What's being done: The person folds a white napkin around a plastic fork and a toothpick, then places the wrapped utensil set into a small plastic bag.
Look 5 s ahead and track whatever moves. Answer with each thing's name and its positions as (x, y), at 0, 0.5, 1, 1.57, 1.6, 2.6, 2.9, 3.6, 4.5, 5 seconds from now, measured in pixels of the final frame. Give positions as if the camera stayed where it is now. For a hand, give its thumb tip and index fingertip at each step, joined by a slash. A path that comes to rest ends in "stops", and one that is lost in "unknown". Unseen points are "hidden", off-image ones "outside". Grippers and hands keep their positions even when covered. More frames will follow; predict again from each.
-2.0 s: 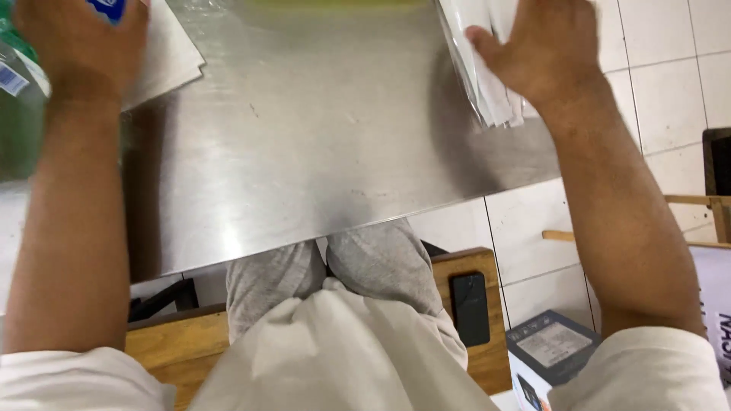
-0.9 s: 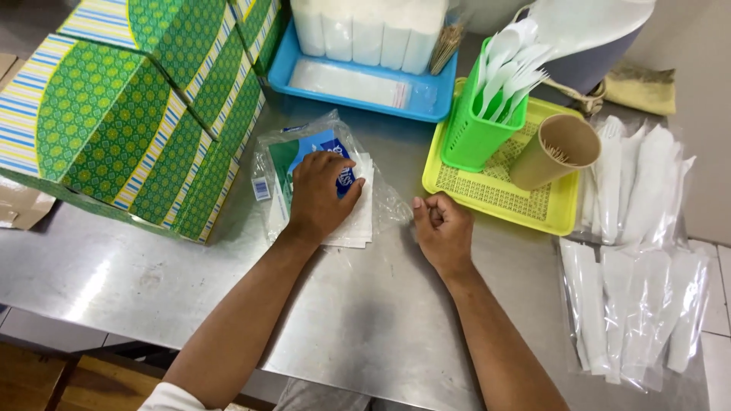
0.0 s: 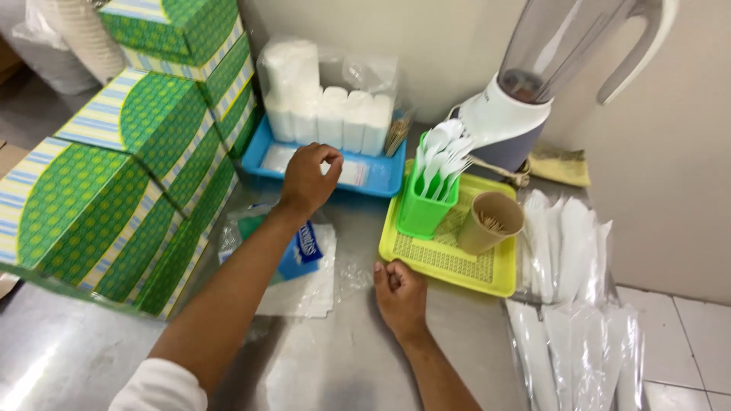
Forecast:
white plastic spoon: hidden hidden hidden hidden hidden hidden (461, 101) (398, 283) (361, 292) (354, 296)
white plastic fork: hidden hidden hidden hidden hidden (375, 156) (349, 123) (332, 284) (342, 299) (346, 313)
left hand: (342, 159)/(343, 161) (436, 162)/(432, 152) (443, 153)/(444, 151) (437, 134)/(438, 122) (436, 145)/(433, 131) (431, 132)/(445, 130) (434, 63)/(453, 61) (362, 242)/(367, 241) (332, 238)/(341, 249) (341, 246)/(348, 251)
right hand: (378, 266)/(383, 287) (379, 264)/(391, 289) (379, 263)/(392, 287) (379, 264)/(390, 287) (379, 264)/(391, 287) (381, 263)/(391, 286) (382, 263)/(391, 287) (398, 284)/(392, 275) (358, 292)/(363, 283) (353, 295)/(355, 287)

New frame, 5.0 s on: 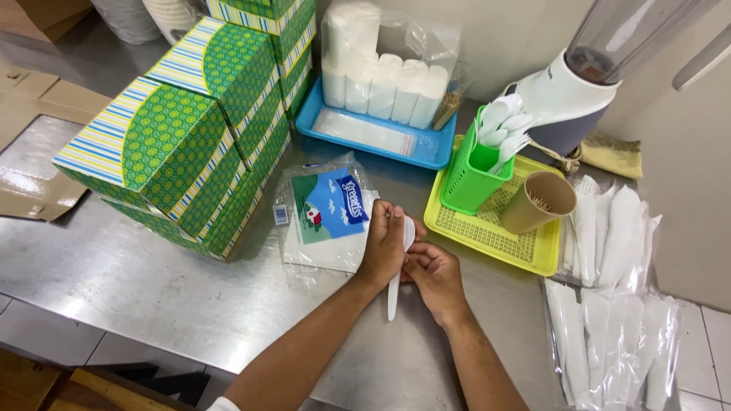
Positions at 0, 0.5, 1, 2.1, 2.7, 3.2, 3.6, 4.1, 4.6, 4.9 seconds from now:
white plastic spoon: (402, 257) (398, 260) (412, 245) (410, 235) (415, 240) (429, 261) (428, 264) (426, 260) (430, 262) (429, 247)
white plastic fork: (395, 272) (395, 263) (417, 247) (410, 238) (413, 244) (427, 264) (427, 267) (424, 264) (428, 266) (429, 251)
left hand: (395, 208)/(401, 214) (400, 207)/(407, 209) (419, 218)/(438, 231) (418, 218)/(419, 235) (429, 230)/(421, 246) (448, 250)/(441, 270) (449, 250)/(438, 270) (447, 246)/(434, 268) (441, 259)/(446, 256) (439, 241)/(445, 250)
right hand: (400, 257)/(401, 250) (391, 272)/(392, 259) (410, 256)/(407, 247) (411, 251)/(402, 251) (568, 178)/(573, 177) (539, 191)/(552, 188) (538, 196)/(539, 195) (540, 190)/(543, 195) (571, 176)/(569, 178) (513, 218)/(524, 192)

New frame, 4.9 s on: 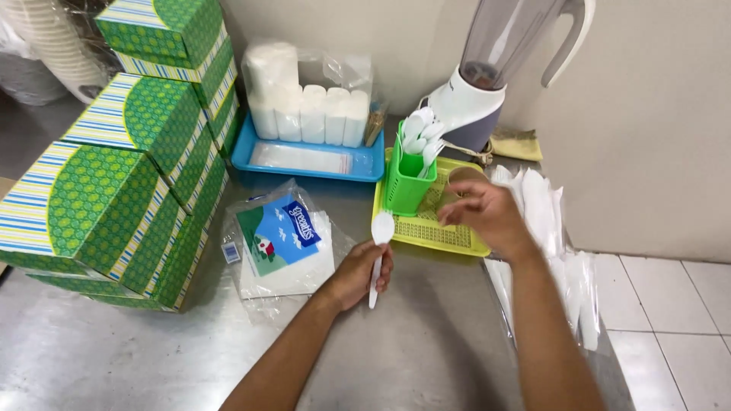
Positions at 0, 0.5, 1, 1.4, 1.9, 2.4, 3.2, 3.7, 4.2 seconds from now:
white plastic spoon: (378, 253) (384, 250) (385, 250) (290, 227) (287, 274) (297, 274) (298, 275) (302, 278) (272, 261)
white plastic fork: (378, 257) (383, 253) (385, 253) (291, 230) (287, 276) (300, 276) (301, 277) (304, 280) (275, 261)
wooden toothpick: hidden (406, 267) (405, 261) (363, 272) (301, 289) (313, 280) hidden hidden hidden
white paper napkin: (290, 272) (290, 272) (290, 272) (290, 272) (290, 272) (303, 256) (302, 260) (306, 257) (307, 257)
left hand: (385, 246)/(392, 253) (389, 246)/(390, 255) (404, 271)/(395, 267) (311, 225)/(315, 228) (311, 275)/(309, 279) (316, 282)/(321, 288) (315, 279)/(322, 281) (312, 281)/(315, 287) (293, 256)/(297, 260)
right hand: (440, 213)/(446, 189) (409, 251)/(410, 242) (409, 252)/(410, 245) (372, 264)/(373, 255) (335, 283)/(330, 276) (337, 272)/(335, 271) (334, 273)/(327, 264) (332, 265)/(325, 268) (338, 266)/(341, 251)

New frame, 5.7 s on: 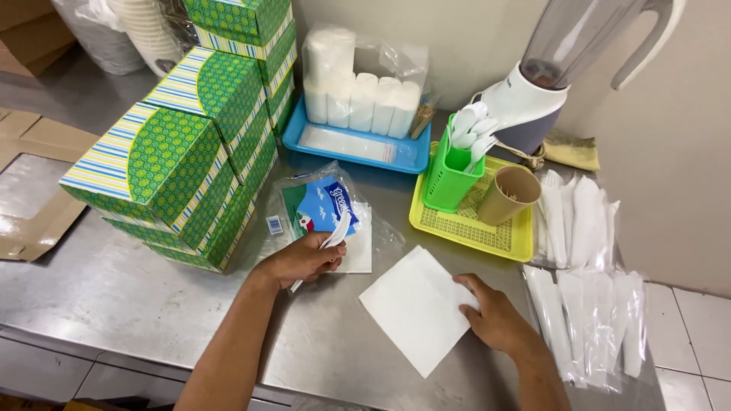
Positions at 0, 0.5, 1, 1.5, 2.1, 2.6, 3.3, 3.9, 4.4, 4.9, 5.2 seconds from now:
white plastic spoon: (326, 245) (382, 281) (424, 307) (396, 317) (396, 319) (417, 326) (444, 369) (438, 373) (433, 373) hidden hidden
white plastic fork: (329, 247) (385, 283) (424, 309) (396, 320) (397, 320) (418, 329) (449, 369) (440, 373) (435, 373) hidden hidden
wooden toothpick: hidden (411, 287) (462, 337) (429, 366) (421, 367) (424, 369) hidden hidden hidden hidden hidden
white paper napkin: (419, 309) (455, 332) (453, 321) (453, 321) (453, 321) (453, 321) (453, 321) (453, 321) (453, 321) (453, 321) (444, 304)
left hand: (347, 247)/(338, 255) (405, 297)/(393, 303) (429, 328)/(419, 310) (399, 333)/(403, 300) (399, 333)/(402, 302) (405, 335)/(403, 321) (433, 374)/(426, 361) (431, 382)/(429, 367) (430, 393)/(434, 364) (423, 396)/(431, 366) (421, 378)/(425, 372)
right hand: (464, 309)/(455, 284) (455, 319)/(453, 299) (470, 341)/(471, 334) (441, 365)/(436, 362) (431, 374)/(427, 370) (448, 366)/(452, 345) (452, 363)/(454, 364) (449, 386)/(446, 362) (447, 387)/(449, 364) (436, 391)/(440, 379) (427, 381)/(428, 379)

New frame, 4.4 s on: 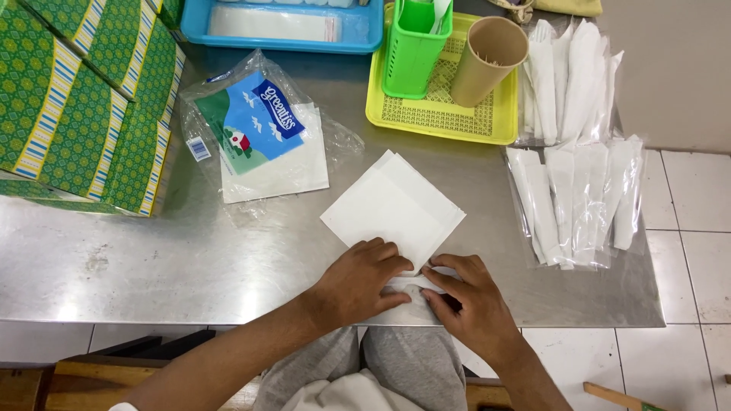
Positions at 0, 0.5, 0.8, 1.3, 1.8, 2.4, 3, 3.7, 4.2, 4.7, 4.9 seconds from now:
left hand: (408, 300)/(409, 271) (398, 305)/(405, 274) (395, 288)/(399, 282) (396, 283)/(395, 286) (397, 282)/(393, 283) (395, 284)/(388, 284) (398, 279)/(386, 284) (397, 276)/(386, 280) (395, 277)/(391, 272) (398, 271)/(383, 276) (397, 266)/(383, 270)
right hand: (424, 291)/(423, 269) (412, 298)/(415, 287) (401, 290)/(401, 289) (403, 285)/(402, 288) (402, 283)/(401, 283) (402, 277)/(400, 279) (406, 285)/(401, 276) (422, 272)/(405, 270) (411, 278)/(406, 270) (422, 271)/(409, 268) (425, 265)/(411, 266)

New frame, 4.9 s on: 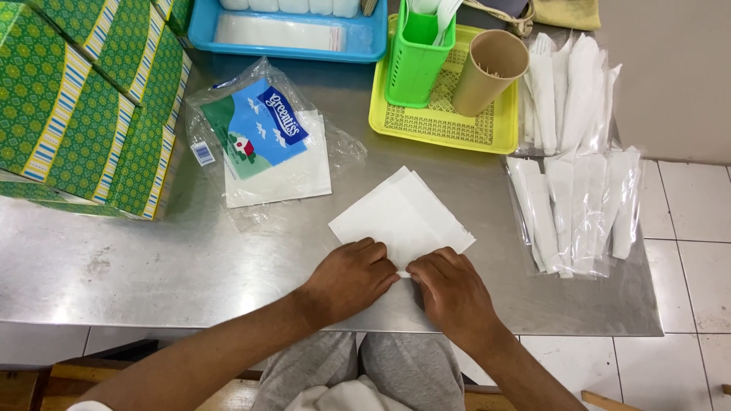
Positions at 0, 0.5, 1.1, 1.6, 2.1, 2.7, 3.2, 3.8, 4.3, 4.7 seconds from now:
white paper napkin: (402, 225) (402, 220) (406, 220) (405, 219) (406, 217) (408, 221) (414, 214) (416, 213) (419, 204) (416, 200)
left hand: (397, 272)/(383, 276) (398, 261)/(387, 260) (398, 264)/(390, 262) (398, 262)/(389, 259) (395, 244)/(389, 243) (398, 250)/(385, 245) (399, 230)/(390, 226) (397, 233)/(389, 230) (400, 207)/(392, 209) (404, 216)/(390, 206)
right hand: (424, 272)/(411, 273) (417, 257)/(411, 261) (411, 273)/(415, 259) (420, 259)/(416, 256) (421, 239)/(419, 242) (424, 261)/(423, 244) (433, 229)/(431, 227) (433, 242)/(431, 228) (441, 210)/(439, 204) (443, 197)/(439, 196)

